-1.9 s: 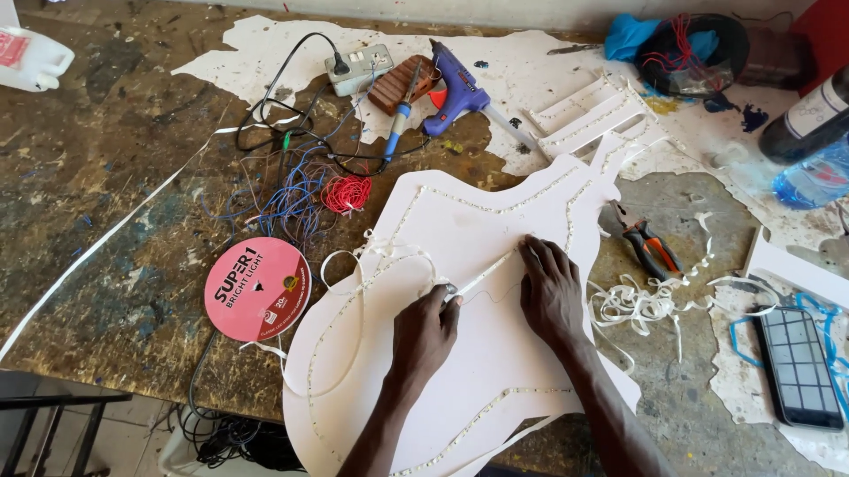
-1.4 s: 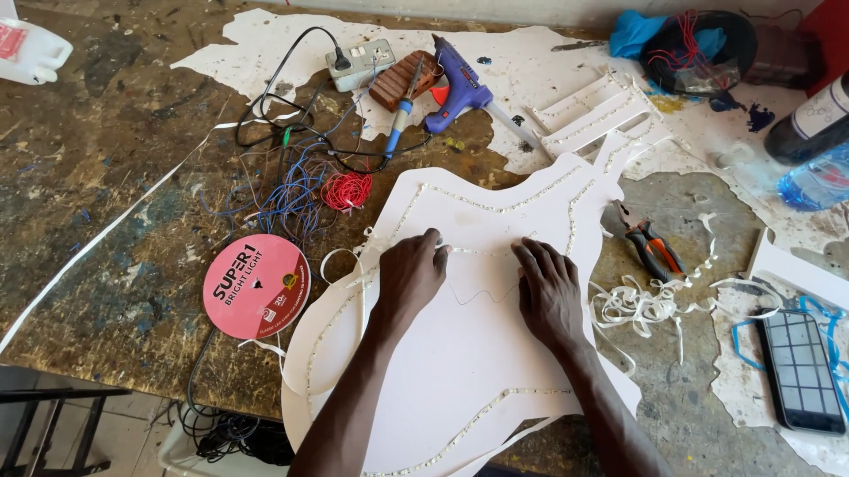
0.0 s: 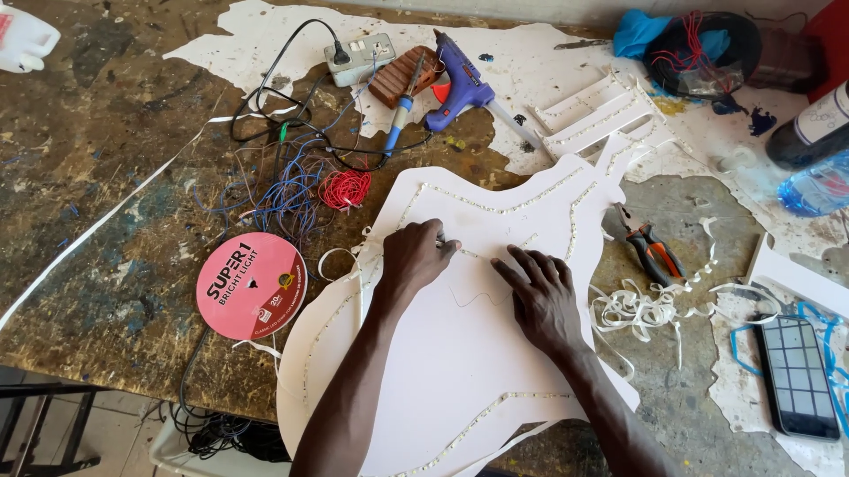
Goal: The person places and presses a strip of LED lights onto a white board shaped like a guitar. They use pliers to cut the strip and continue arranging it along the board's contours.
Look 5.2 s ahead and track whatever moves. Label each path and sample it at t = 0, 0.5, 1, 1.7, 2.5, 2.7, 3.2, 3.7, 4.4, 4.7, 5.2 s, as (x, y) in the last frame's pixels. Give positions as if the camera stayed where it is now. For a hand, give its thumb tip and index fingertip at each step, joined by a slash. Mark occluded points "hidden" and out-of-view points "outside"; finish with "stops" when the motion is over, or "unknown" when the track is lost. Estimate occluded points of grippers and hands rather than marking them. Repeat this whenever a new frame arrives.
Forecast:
white guitar-shaped board: (462, 310) (462, 310) (462, 310) (483, 315) (492, 293) stops
white LED strip: (471, 254) (473, 253) (439, 255) (449, 251) (482, 234) (478, 233) (467, 234) (470, 249) (480, 252) (481, 256) (464, 288)
left hand: (453, 244)/(439, 242) (453, 247)/(436, 238) (385, 270)/(379, 255) (353, 274)/(344, 276) (454, 234)/(463, 231) (448, 234)/(458, 227) (436, 249)/(443, 244) (450, 283)/(463, 269) (464, 295)/(477, 265) (465, 294)/(478, 264) (447, 317)/(450, 311)
right hand: (519, 286)/(496, 262) (515, 283)/(493, 269) (514, 286)/(493, 264) (537, 255)/(538, 223) (530, 265)/(511, 242) (526, 264)/(508, 242) (515, 263)/(497, 238) (515, 265)/(490, 241) (517, 263)/(493, 239) (511, 262)/(485, 242) (506, 269)/(496, 237)

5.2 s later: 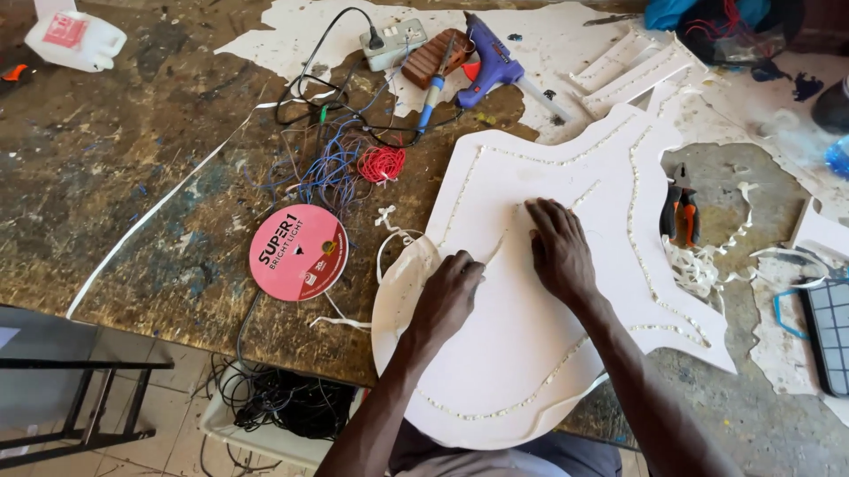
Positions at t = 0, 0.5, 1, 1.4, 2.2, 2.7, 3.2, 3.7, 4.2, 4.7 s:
white LED strip: (495, 252) (489, 258) (487, 283) (480, 269) (479, 249) (471, 253) (461, 261) (457, 270) (453, 275) (448, 282)
left hand: (479, 280)/(481, 274) (484, 293)/(476, 297) (494, 422)/(490, 422) (489, 292)/(470, 267) (461, 274)/(457, 287) (456, 271)/(443, 287) (441, 277)/(431, 288) (443, 288)/(428, 298) (440, 306)/(429, 311) (465, 352)/(456, 356)
right hand: (535, 234)/(526, 202) (506, 283)/(512, 253) (507, 253)/(515, 229) (509, 251)/(513, 226) (506, 236)/(499, 218) (510, 251)/(488, 242) (507, 254)/(484, 251) (502, 259)/(476, 255) (501, 266)/(469, 255) (504, 244)/(490, 226)

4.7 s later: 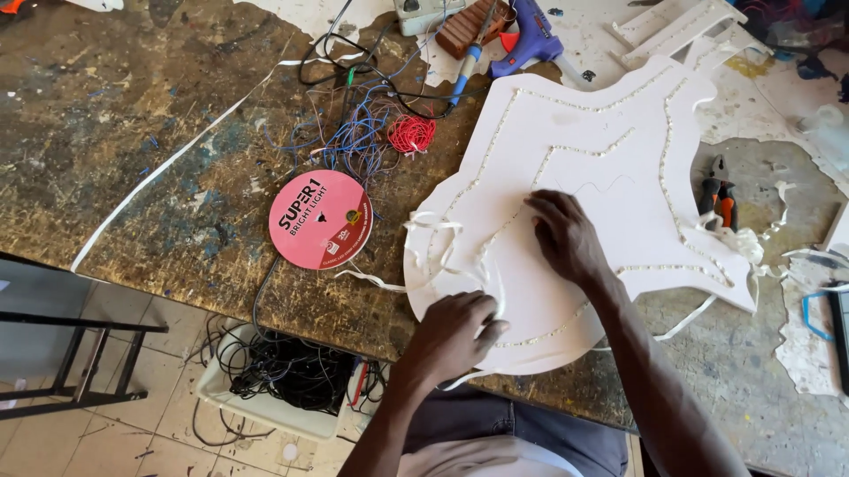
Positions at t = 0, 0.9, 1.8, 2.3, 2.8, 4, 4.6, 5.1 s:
white LED strip: (482, 254) (487, 246) (524, 248) (519, 239) (515, 252) (486, 256) (488, 267) (501, 277)
left hand: (498, 325)/(488, 329) (467, 284)/(470, 270) (513, 243)/(513, 241) (509, 239)/(502, 245) (502, 249)/(506, 244) (492, 235)/(484, 237) (483, 248)/(483, 238) (487, 256)/(491, 234)
right hand: (539, 220)/(526, 201) (574, 308)/(571, 304) (699, 378)/(686, 383) outside (828, 278)/outside (485, 312)/(486, 277) (494, 315)/(495, 278) (528, 304)/(524, 294)

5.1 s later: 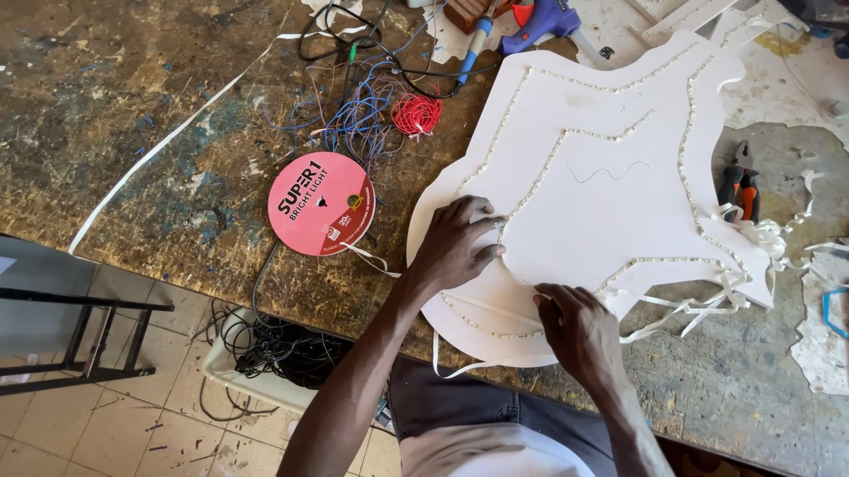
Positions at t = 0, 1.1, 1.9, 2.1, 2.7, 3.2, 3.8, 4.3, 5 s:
white LED strip: (511, 272) (540, 284) (561, 249) (559, 246) (557, 244) (567, 239) (590, 233) (624, 224) (568, 239)
left hand: (497, 249)/(501, 226) (511, 257)/(499, 249) (534, 266)/(505, 250) (530, 260)/(505, 247) (525, 258)/(505, 247) (542, 242)/(522, 200) (577, 239)/(566, 196) (577, 235)/(566, 197) (410, 208)/(405, 191)
right hand: (538, 300)/(535, 289) (588, 297)/(587, 297) (607, 235)/(602, 234) (604, 232)/(601, 234) (602, 226)/(600, 230) (602, 230)/(599, 228) (610, 230)/(604, 215) (704, 229)/(698, 214) (673, 244)/(725, 197)

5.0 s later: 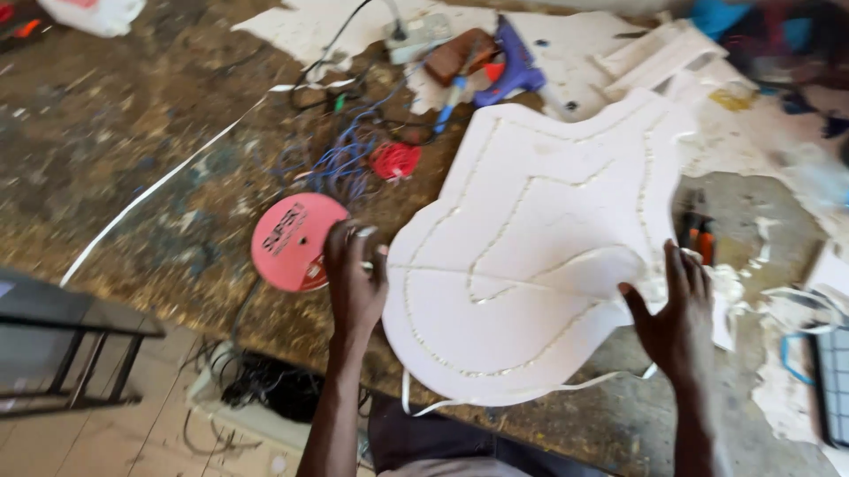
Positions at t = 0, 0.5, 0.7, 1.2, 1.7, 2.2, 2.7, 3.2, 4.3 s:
white LED strip: (531, 278) (531, 278) (531, 278) (552, 275) (572, 253) (572, 252) (589, 251) (577, 251) (599, 255)
pink Super 1 LED reel: (301, 242) (308, 236) (330, 245) (764, 432) (781, 426) stops
left hand: (378, 248)/(374, 232) (295, 271)/(254, 253) (306, 275)/(261, 258) (526, 269)/(530, 256) (573, 263)/(566, 252) (568, 260)/(568, 251) (570, 266)/(571, 259) (572, 270)/(574, 261) (573, 264)/(579, 260)
right hand: (626, 286)/(671, 243) (341, 246)/(347, 221) (365, 254)/(365, 261) (787, 368)/(766, 367) (572, 277)/(577, 250) (571, 263)/(568, 259) (629, 279)/(622, 280) (581, 262)/(583, 250) (683, 280)/(688, 247)

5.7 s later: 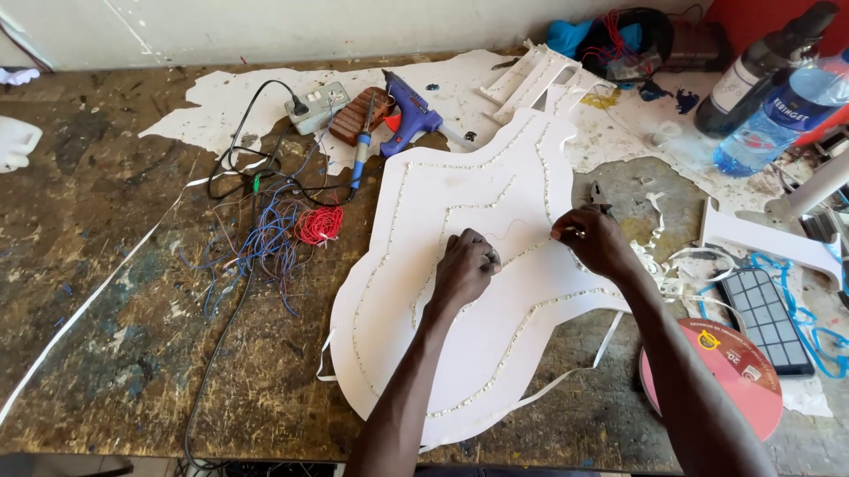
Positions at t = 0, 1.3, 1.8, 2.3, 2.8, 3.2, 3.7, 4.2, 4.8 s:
white LED strip: (520, 254) (516, 246) (506, 261) (504, 264) (507, 258) (502, 254) (501, 253) (505, 247) (508, 247)
left hand: (497, 271)/(494, 268) (493, 274)/(501, 267) (476, 294)/(478, 275) (466, 304)/(467, 296) (462, 307)/(480, 294) (467, 303)/(474, 294) (474, 296)/(471, 288) (480, 279)/(480, 274) (485, 265)/(489, 264)
right hand: (556, 237)/(555, 230) (533, 217)/(533, 219) (541, 229)/(539, 223) (551, 223)/(547, 220) (547, 218)/(544, 217) (535, 205)/(537, 205) (536, 214)/(537, 214) (536, 219)/(539, 221) (525, 228)/(540, 230)

